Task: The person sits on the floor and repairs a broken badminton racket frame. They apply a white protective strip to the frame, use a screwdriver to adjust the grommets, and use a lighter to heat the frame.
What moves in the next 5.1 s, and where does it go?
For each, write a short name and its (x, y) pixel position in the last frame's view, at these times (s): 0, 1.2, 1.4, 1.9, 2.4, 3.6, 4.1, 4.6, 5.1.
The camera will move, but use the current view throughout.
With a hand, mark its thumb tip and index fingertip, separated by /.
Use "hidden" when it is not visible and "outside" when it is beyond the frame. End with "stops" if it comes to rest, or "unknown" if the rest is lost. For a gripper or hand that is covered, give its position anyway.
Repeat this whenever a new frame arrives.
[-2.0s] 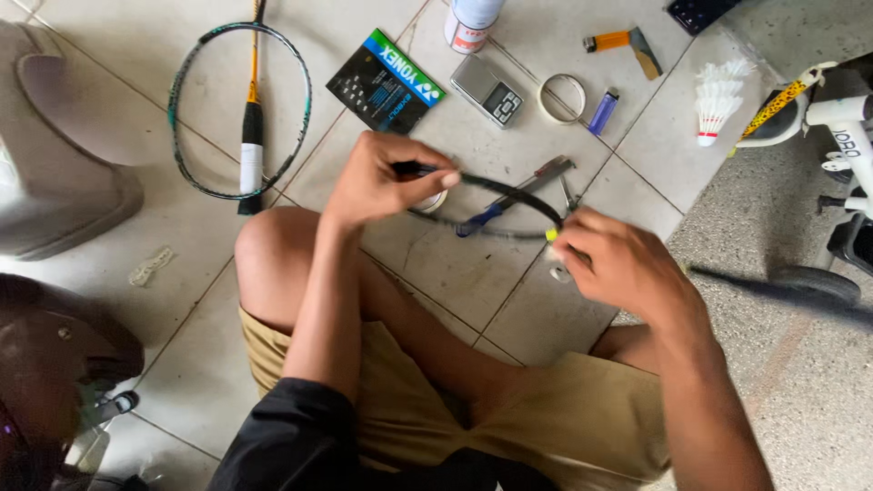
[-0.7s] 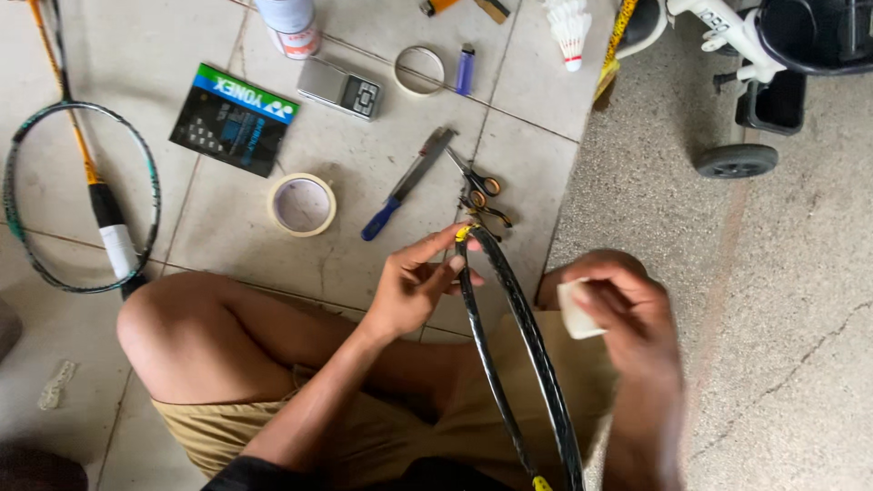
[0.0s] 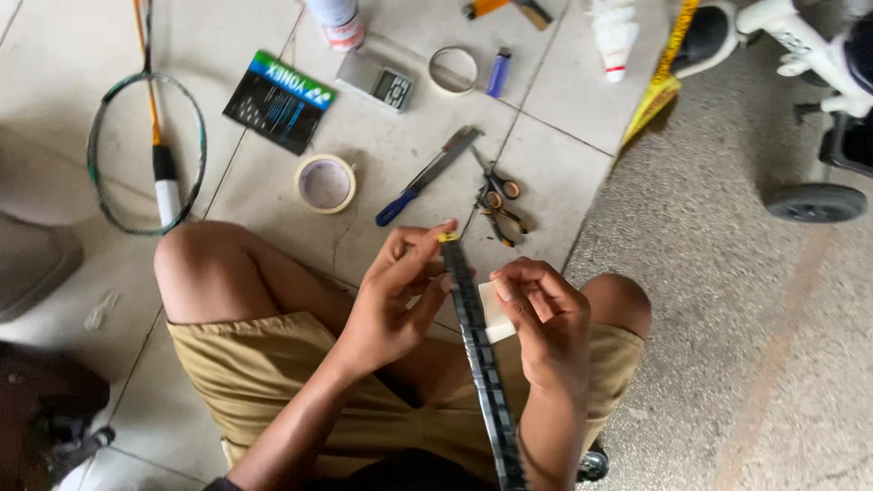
black and yellow badminton racket: (480, 357) (476, 409) (476, 407) (483, 407) (479, 404) (476, 401) (471, 397) (472, 399) (466, 403)
white tape strip: (496, 310) (450, 341) (436, 340) (432, 332) (435, 330) (433, 328) (431, 324) (427, 331) (421, 330)
left hand: (443, 279)/(446, 220) (423, 303)/(431, 269) (407, 314)/(429, 274) (417, 308)/(432, 275) (420, 305)/(435, 272) (409, 307)/(432, 270) (408, 304)/(432, 272) (422, 301)/(429, 270) (418, 308)/(417, 265)
right hand: (497, 284)/(496, 277) (462, 309)/(458, 312) (462, 310)/(454, 301) (480, 317)/(452, 303) (458, 315)/(446, 302) (454, 295)/(443, 295) (452, 293)/(440, 292) (457, 291)/(449, 279) (437, 305)/(430, 288)

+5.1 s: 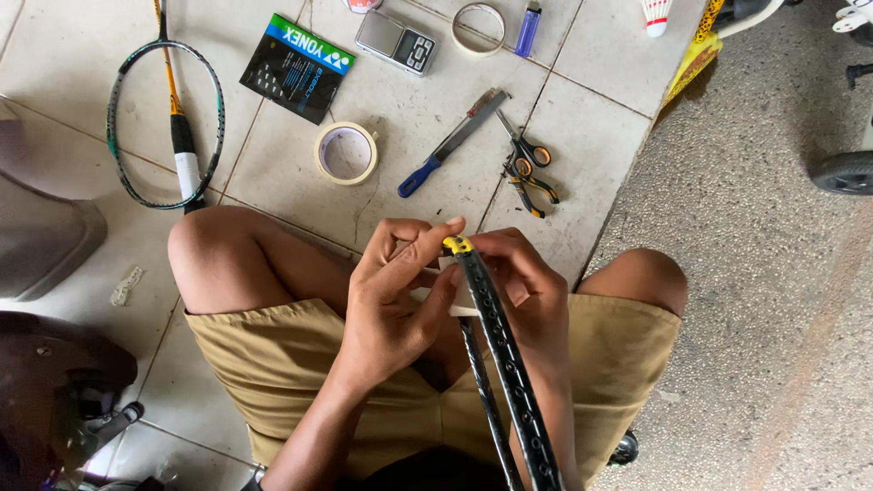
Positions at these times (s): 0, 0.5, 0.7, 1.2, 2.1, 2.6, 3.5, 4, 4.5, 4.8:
black and yellow badminton racket: (509, 366) (494, 367) (492, 368) (492, 366) (489, 365) (482, 342) (475, 226) (441, 219) (475, 226) (461, 218)
white tape strip: (457, 289) (457, 298) (455, 299) (455, 301) (448, 284) (440, 254) (390, 154) (393, 134) (412, 128) (393, 135)
clear-handled screwdriver: (472, 112) (472, 112) (472, 112) (472, 112) (472, 112) (472, 112) (472, 112) (458, 100) (516, 191) (460, 195)
left hand: (453, 265)/(454, 215) (452, 270)/(451, 219) (452, 266)/(452, 221) (451, 270)/(453, 217) (451, 284)/(451, 213) (451, 286)/(438, 185) (394, 163)/(387, 100) (401, 147)/(381, 77) (420, 124)/(407, 61) (393, 116)/(386, 80)
right hand: (473, 263)/(466, 246) (458, 337)/(461, 320) (456, 328)/(457, 328) (457, 329)/(456, 332) (443, 253)/(443, 256) (444, 222)/(437, 231) (471, 119)/(487, 127) (464, 70)/(470, 79) (508, 205)/(518, 175) (449, 196)/(451, 172)

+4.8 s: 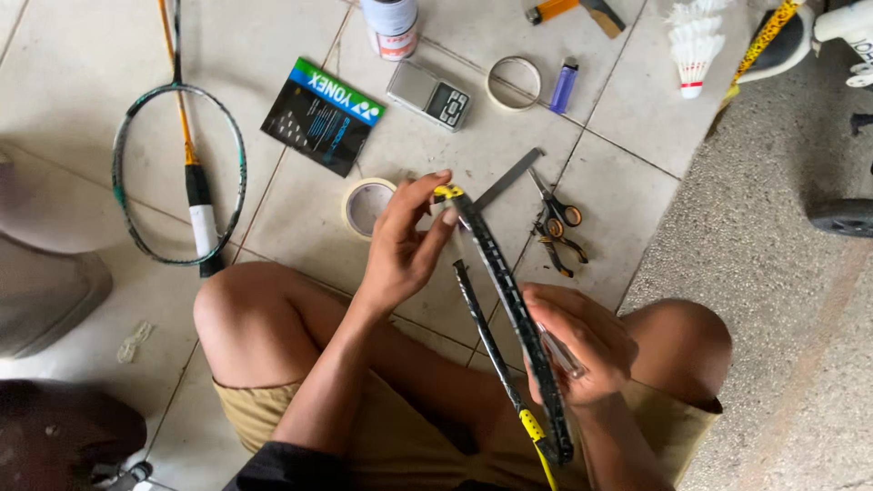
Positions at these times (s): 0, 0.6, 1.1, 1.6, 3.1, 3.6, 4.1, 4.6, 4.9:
black and yellow badminton racket: (525, 331) (542, 327) (568, 327) (567, 329) (566, 331) stops
clear-handled screwdriver: (543, 334) (497, 300) (500, 296) (508, 302) (503, 302) (509, 300) (509, 300) (519, 305) (512, 308)
left hand: (452, 213)/(447, 179) (447, 212)/(444, 170) (454, 219)/(459, 175) (455, 222)/(456, 182) (454, 220)/(454, 183) (460, 230)/(463, 176) (463, 229)/(465, 178) (462, 231)/(465, 190) (462, 227)/(463, 190)
right hand: (533, 339)/(529, 303) (497, 311)/(487, 288) (493, 300)/(492, 275) (511, 305)/(508, 294) (503, 304)/(501, 296) (488, 298)/(494, 286) (490, 293)/(502, 287) (520, 298)/(522, 294) (509, 300)/(506, 295)

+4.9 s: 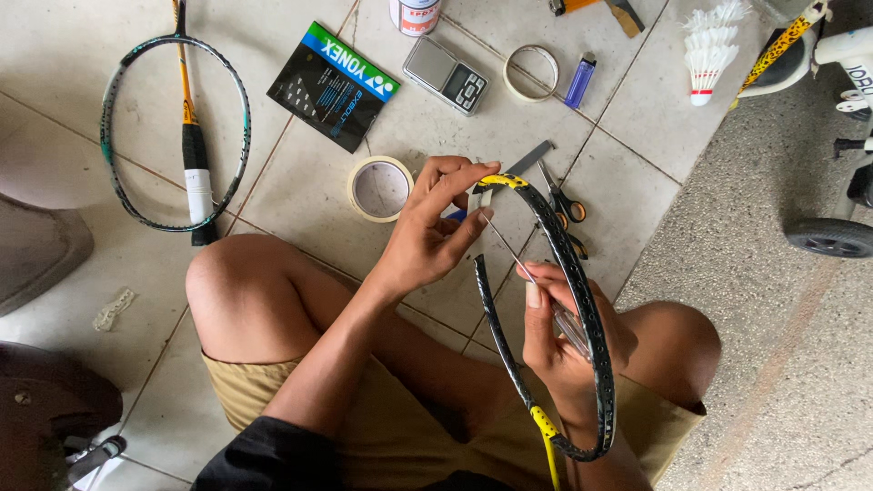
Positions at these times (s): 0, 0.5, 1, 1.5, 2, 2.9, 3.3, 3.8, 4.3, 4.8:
black and yellow badminton racket: (592, 325) (601, 322) (609, 320) (614, 322) (591, 324) (603, 324) stops
clear-handled screwdriver: (542, 292) (537, 283) (543, 284) (554, 284) (581, 293) (555, 292) (553, 292) stops
right hand: (539, 284)/(534, 279) (527, 279)/(529, 274) (539, 294)/(538, 276) (542, 287)/(552, 273) (587, 295)/(589, 295) (552, 293)/(552, 284) (548, 294)/(549, 281) (548, 295)/(547, 284) stops

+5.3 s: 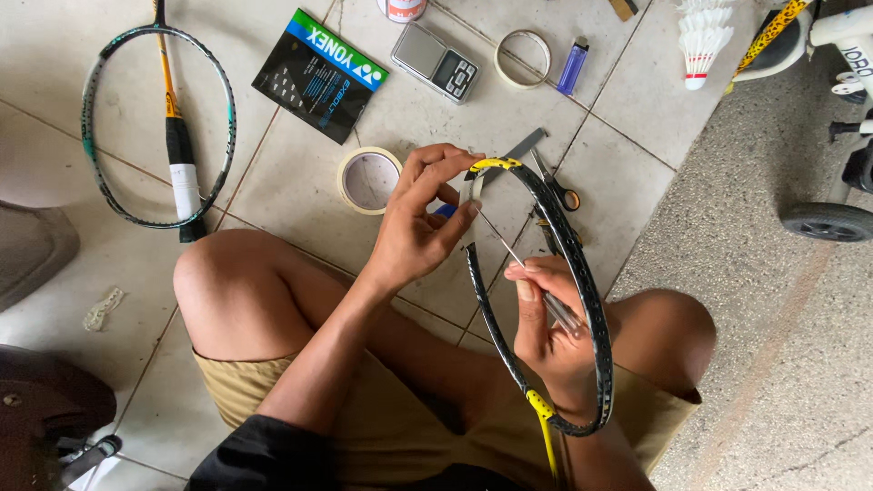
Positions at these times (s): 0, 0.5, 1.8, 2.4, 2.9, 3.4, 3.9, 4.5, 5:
black and yellow badminton racket: (593, 307) (595, 310) (583, 308) (572, 312) (593, 311) (588, 310) (584, 309) (596, 312) (589, 315)
left hand: (474, 201)/(480, 162) (475, 203)/(483, 164) (481, 209)/(476, 164) (478, 208)/(476, 164) (482, 218)/(482, 165) (485, 213)/(482, 170) (481, 216)/(481, 171) (484, 222)/(483, 170) (484, 222)/(483, 171)

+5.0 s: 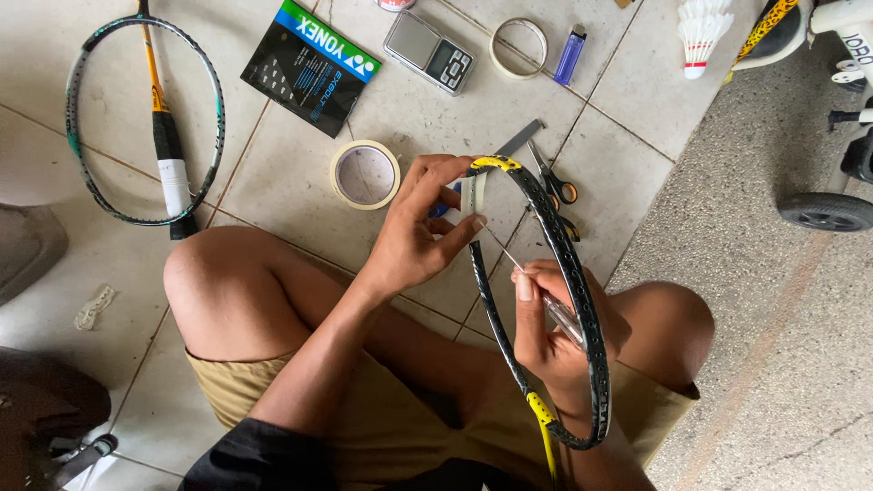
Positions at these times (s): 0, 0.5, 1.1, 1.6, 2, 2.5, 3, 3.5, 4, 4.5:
black and yellow badminton racket: (585, 311) (581, 306) (576, 313) (580, 312) (579, 311) (595, 307) (610, 310) (616, 302) stops
right hand: (529, 273)/(528, 275) (509, 274)/(510, 263) (540, 279)/(536, 287) (531, 279)/(523, 278) (515, 277)/(509, 274) (510, 270)/(511, 263) (522, 284)/(523, 281) (535, 286)/(535, 285) (525, 286)/(520, 284) (514, 277)/(514, 275)

